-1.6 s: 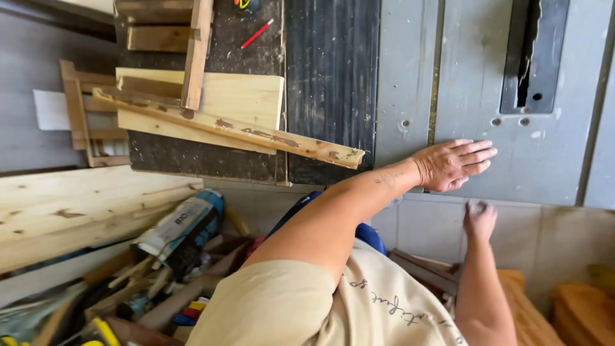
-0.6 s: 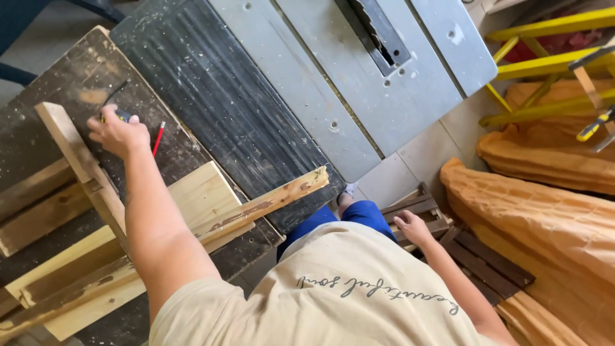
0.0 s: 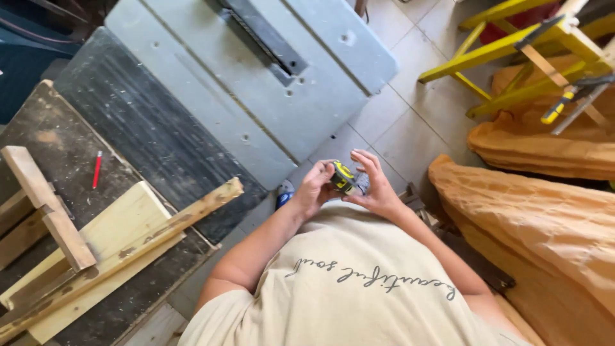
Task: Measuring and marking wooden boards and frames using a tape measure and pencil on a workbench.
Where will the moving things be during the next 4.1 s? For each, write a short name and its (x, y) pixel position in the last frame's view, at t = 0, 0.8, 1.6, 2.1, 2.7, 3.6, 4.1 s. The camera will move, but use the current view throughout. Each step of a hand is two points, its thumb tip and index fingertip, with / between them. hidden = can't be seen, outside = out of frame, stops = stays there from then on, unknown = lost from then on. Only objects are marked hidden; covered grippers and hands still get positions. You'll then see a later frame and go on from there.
black and yellow tape measure: (343, 178) (435, 105) outside outside outside stops
left hand: (331, 163)/(337, 161) (411, 123)/(413, 106) (331, 49)/(320, 59) (365, 91)/(357, 98) (380, 82)/(373, 91) (383, 86)/(376, 95) (381, 87)/(375, 94)
right hand: (344, 198)/(353, 153) (410, 138)/(410, 122) outside outside outside stops

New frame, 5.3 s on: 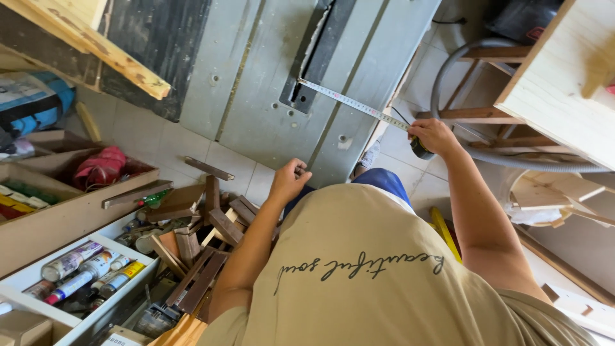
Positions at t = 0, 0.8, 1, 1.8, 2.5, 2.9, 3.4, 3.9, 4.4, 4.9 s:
black and yellow tape measure: (421, 146) (420, 147) (419, 147) (458, 97) (453, 89) stops
right hand: (405, 126)/(404, 129) (406, 129)/(405, 133) (407, 130)/(406, 134) (442, 76)/(443, 78) (441, 72)/(441, 75) (442, 71)/(441, 74) stops

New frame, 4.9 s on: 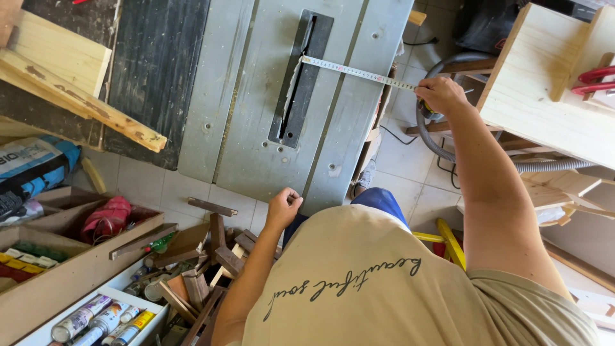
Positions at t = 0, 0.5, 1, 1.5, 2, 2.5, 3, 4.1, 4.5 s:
black and yellow tape measure: (429, 109) (429, 146) (409, 161) (409, 162) (405, 167) (406, 169) (358, 189) (267, 176) (269, 178)
left hand: (302, 200)/(298, 199) (300, 200)/(296, 198) (300, 201)/(297, 199) (301, 200)/(298, 198) (301, 200)/(298, 198) (301, 200)/(298, 198) (335, 199)/(326, 180) (285, 175)/(262, 161) (289, 177)/(265, 164)
right hand: (415, 95)/(416, 95) (412, 133)/(413, 133) (391, 147)/(393, 149) (392, 148)/(394, 150) (390, 153)/(389, 157) (389, 154)/(390, 157) (350, 173)/(346, 180) outside outside

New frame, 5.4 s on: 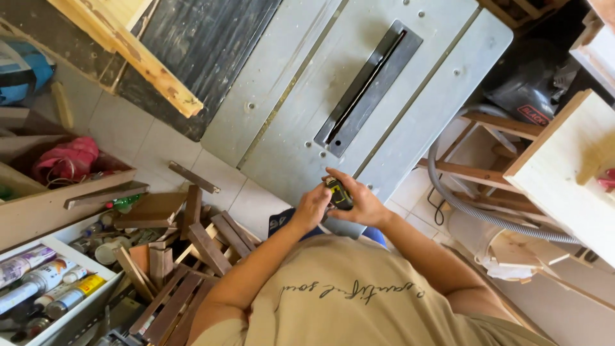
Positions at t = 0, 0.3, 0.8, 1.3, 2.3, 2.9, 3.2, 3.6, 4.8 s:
black and yellow tape measure: (337, 193) (334, 222) (414, 236) (504, 200) (488, 148) (486, 150) (486, 150) (491, 157) (453, 196)
left hand: (332, 188)/(333, 189) (333, 214)/(323, 211) (306, 165)/(299, 163) (348, 179)/(342, 177) (353, 183)/(347, 182) stops
right hand: (328, 222)/(327, 169) (325, 243)/(325, 205) (399, 230)/(398, 221) (498, 184)/(489, 183) (482, 141)/(477, 138) (481, 140)/(475, 139) (482, 140)/(475, 139) (486, 146)/(479, 145) (446, 182)/(442, 181)

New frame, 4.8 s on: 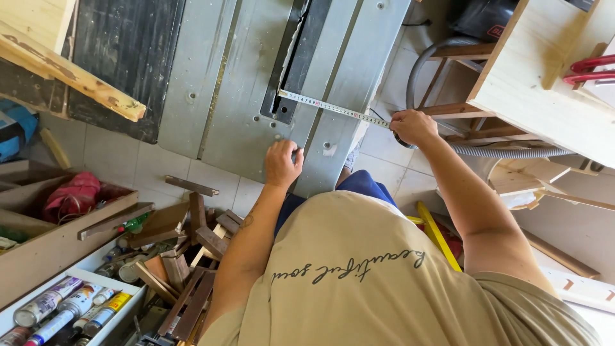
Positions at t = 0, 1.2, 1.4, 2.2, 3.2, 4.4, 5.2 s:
black and yellow tape measure: (404, 137) (421, 124) (433, 93) (424, 80) (417, 104) (253, 133) (254, 136)
left hand: (301, 150)/(295, 150) (300, 149)/(294, 150) (301, 149)/(295, 150) (301, 148)/(295, 151) (309, 149)/(303, 151) (255, 143)/(241, 130) (261, 145)/(243, 131)
right hand: (393, 125)/(391, 125) (409, 110)/(406, 110) (423, 83)/(419, 84) (417, 71)/(411, 70) (403, 95)/(401, 93) outside outside

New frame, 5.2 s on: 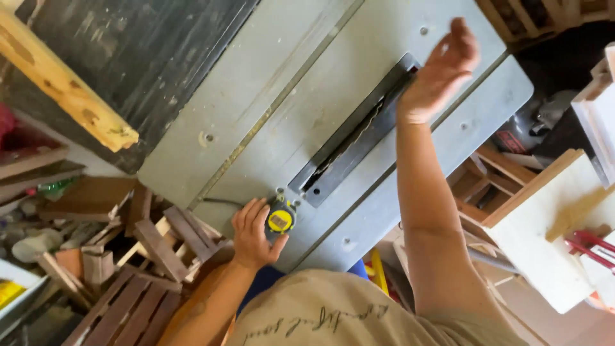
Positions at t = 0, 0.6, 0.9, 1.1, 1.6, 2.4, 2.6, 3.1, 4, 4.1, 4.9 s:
black and yellow tape measure: (279, 218) (280, 224) (281, 222) (283, 223) (350, 286) (382, 314) (406, 328) (420, 289) (427, 264) stops
left hand: (284, 233)/(266, 207) (286, 234)/(267, 208) (300, 241)/(269, 207) (297, 232)/(274, 207) (342, 307)/(339, 264) (347, 298)/(341, 290) (318, 258)/(309, 253) (291, 224)/(281, 219) (289, 227)/(284, 227) stops
right hand: (459, 62)/(464, 26) (488, 106)/(482, 62) (428, 198)/(420, 187) (363, 234)/(361, 229) (332, 305)/(337, 266) (367, 310)/(367, 293) (387, 304)/(385, 292) (409, 272)/(406, 271) (416, 249)/(411, 248) stops

